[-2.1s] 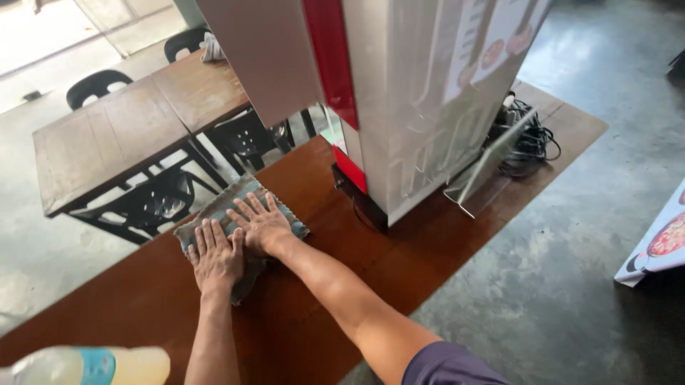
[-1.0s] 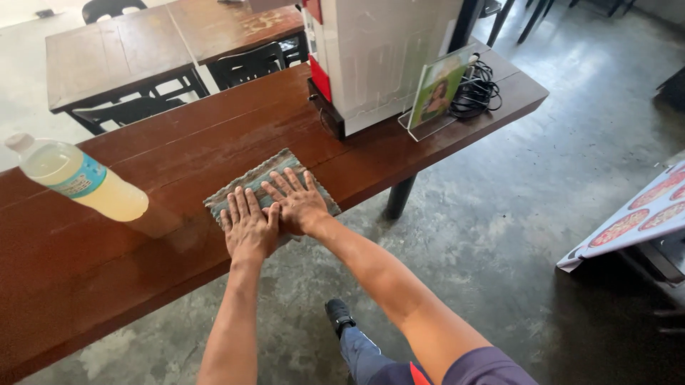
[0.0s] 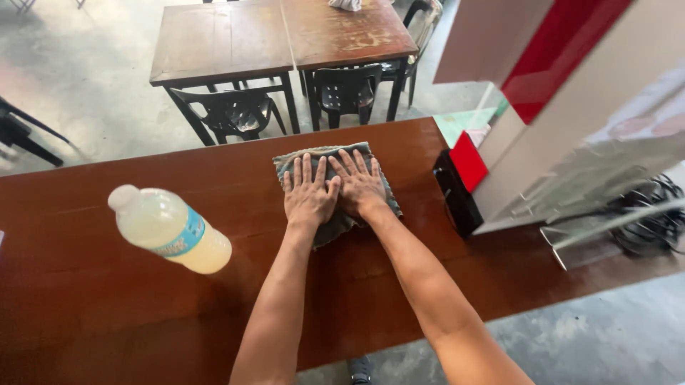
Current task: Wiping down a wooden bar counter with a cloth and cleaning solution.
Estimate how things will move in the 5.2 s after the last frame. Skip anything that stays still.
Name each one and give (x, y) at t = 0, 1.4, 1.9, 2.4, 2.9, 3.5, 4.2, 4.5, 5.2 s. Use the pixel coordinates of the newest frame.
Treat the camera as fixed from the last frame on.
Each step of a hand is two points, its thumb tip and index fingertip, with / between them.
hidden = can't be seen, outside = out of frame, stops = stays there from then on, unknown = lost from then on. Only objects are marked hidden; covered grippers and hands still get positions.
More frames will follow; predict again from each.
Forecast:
striped grey-teal cleaning cloth: (335, 189) (337, 199) (346, 277) (355, 314) (351, 300) (324, 214) (334, 168) (332, 167) (325, 229)
left hand: (337, 178)/(320, 155) (340, 200)/(317, 176) (350, 283)/(326, 250) (361, 332)/(335, 292) (356, 296)/(333, 260) (326, 205)/(307, 181) (320, 135)/(310, 145) (317, 134)/(313, 150) (323, 236)/(314, 210)
right hand: (331, 185)/(332, 156) (330, 198)/(335, 171) (339, 276)/(345, 240) (349, 323)/(356, 283) (345, 293)/(349, 257) (319, 208)/(324, 178) (323, 147)/(328, 149) (323, 146)/(328, 152) (320, 232)/(324, 201)

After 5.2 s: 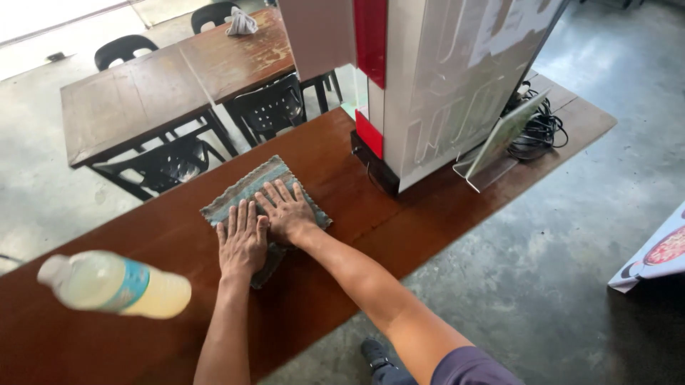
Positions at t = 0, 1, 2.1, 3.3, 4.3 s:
striped grey-teal cleaning cloth: (264, 214) (285, 277) (265, 198) (305, 247) (411, 250)
left hand: (263, 218)/(249, 201) (287, 285)/(269, 261) (259, 189)/(248, 174) (310, 247)/(301, 221) (423, 250)/(428, 224)
right hand: (261, 218)/(257, 191) (290, 288)/(277, 255) (266, 196)/(259, 175) (315, 251)/(316, 224) (414, 257)/(432, 236)

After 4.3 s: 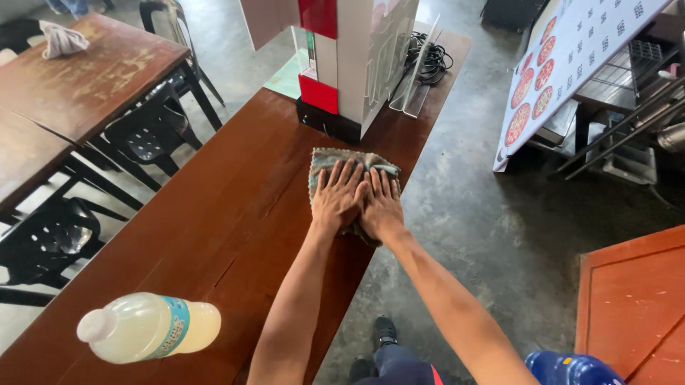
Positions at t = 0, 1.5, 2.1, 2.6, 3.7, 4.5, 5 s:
striped grey-teal cleaning cloth: (354, 192) (360, 224) (378, 205) (408, 176) (383, 201) (351, 247) (351, 236)
left hand: (365, 186)/(359, 165) (373, 229)/(375, 206) (396, 200)/(398, 182) (429, 168)/(433, 156) (399, 208)/(397, 187) (356, 264)/(355, 238) (358, 245)/(352, 222)
right hand: (359, 198)/(366, 174) (373, 229)/(393, 213) (380, 211)/(395, 192) (408, 181)/(430, 161) (399, 204)/(416, 185) (365, 253)/(369, 229) (358, 243)/(366, 212)

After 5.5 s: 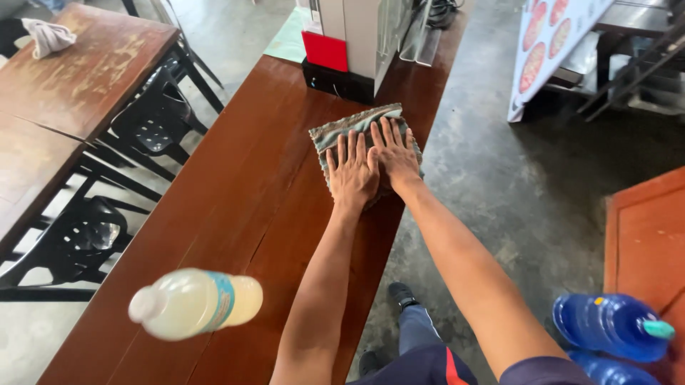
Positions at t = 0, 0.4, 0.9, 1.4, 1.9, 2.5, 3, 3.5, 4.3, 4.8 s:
striped grey-teal cleaning cloth: (365, 153) (359, 143) (352, 145) (348, 199) (334, 221) (266, 176) (209, 153) (227, 157) (362, 198) (451, 141)
left hand: (373, 151)/(357, 133) (359, 136)/(345, 120) (357, 145)/(340, 132) (361, 209)/(336, 194) (344, 227)/(314, 215) (264, 173)/(235, 168) (199, 143)/(174, 142) (232, 153)/(204, 154) (395, 192)/(356, 187) (439, 125)/(434, 120)
right hand: (372, 151)/(374, 123) (363, 140)/(368, 114) (354, 144)/(355, 119) (353, 198)/(341, 174) (335, 215)/(317, 196) (261, 177)/(243, 157) (206, 151)/(182, 131) (229, 160)/(210, 143) (376, 197)/(364, 182) (443, 117)/(436, 112)

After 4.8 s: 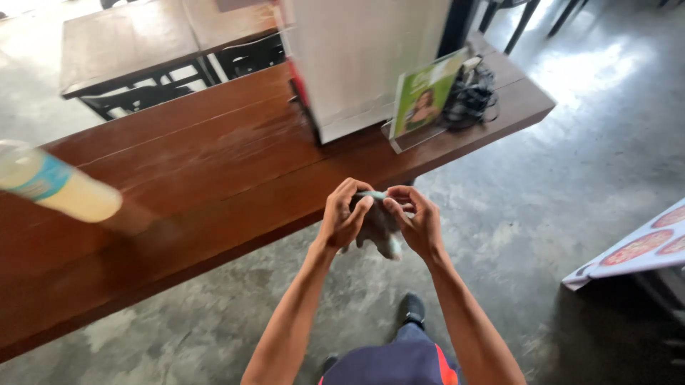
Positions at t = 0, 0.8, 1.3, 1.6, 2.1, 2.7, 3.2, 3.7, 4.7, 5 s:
striped grey-teal cleaning cloth: (375, 222) (419, 152) (447, 143) (429, 174) (397, 216) (291, 327) (172, 370) (15, 322) outside outside
green advert in acrylic stand: (427, 98) (445, 76) (470, 89) (447, 119) (398, 155) (257, 269) (110, 314) outside outside outside
left hand: (368, 200)/(370, 193) (416, 113)/(401, 98) (432, 112)/(426, 114) (410, 141)/(406, 151) (366, 184)/(362, 186) (242, 305)/(238, 303) (105, 350)/(102, 347) outside outside outside
right hand: (388, 200)/(391, 192) (464, 126)/(462, 124) (495, 116)/(491, 116) (480, 126)/(476, 123) (402, 145)/(391, 149) (269, 233)/(255, 237) (137, 277)/(131, 271) (3, 246)/(7, 221) outside outside

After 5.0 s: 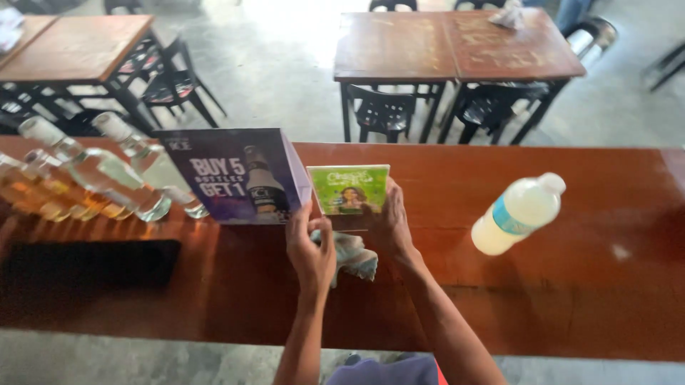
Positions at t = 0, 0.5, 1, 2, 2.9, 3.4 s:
striped grey-teal cleaning cloth: (349, 257) (374, 261) (463, 280) (508, 284) (542, 319) (646, 300)
green advert in acrylic stand: (350, 192) (359, 176) stops
left hand: (329, 218)/(312, 201) (374, 220)/(373, 210) (454, 283)/(469, 256) (520, 286)/(542, 283) (550, 301)/(559, 300) (579, 266)/(617, 260)
right hand: (362, 203)/(379, 180) (382, 266)/(389, 235) (485, 276)/(481, 266) (520, 307)/(538, 303) (535, 324)/(549, 323) (670, 366)/outside

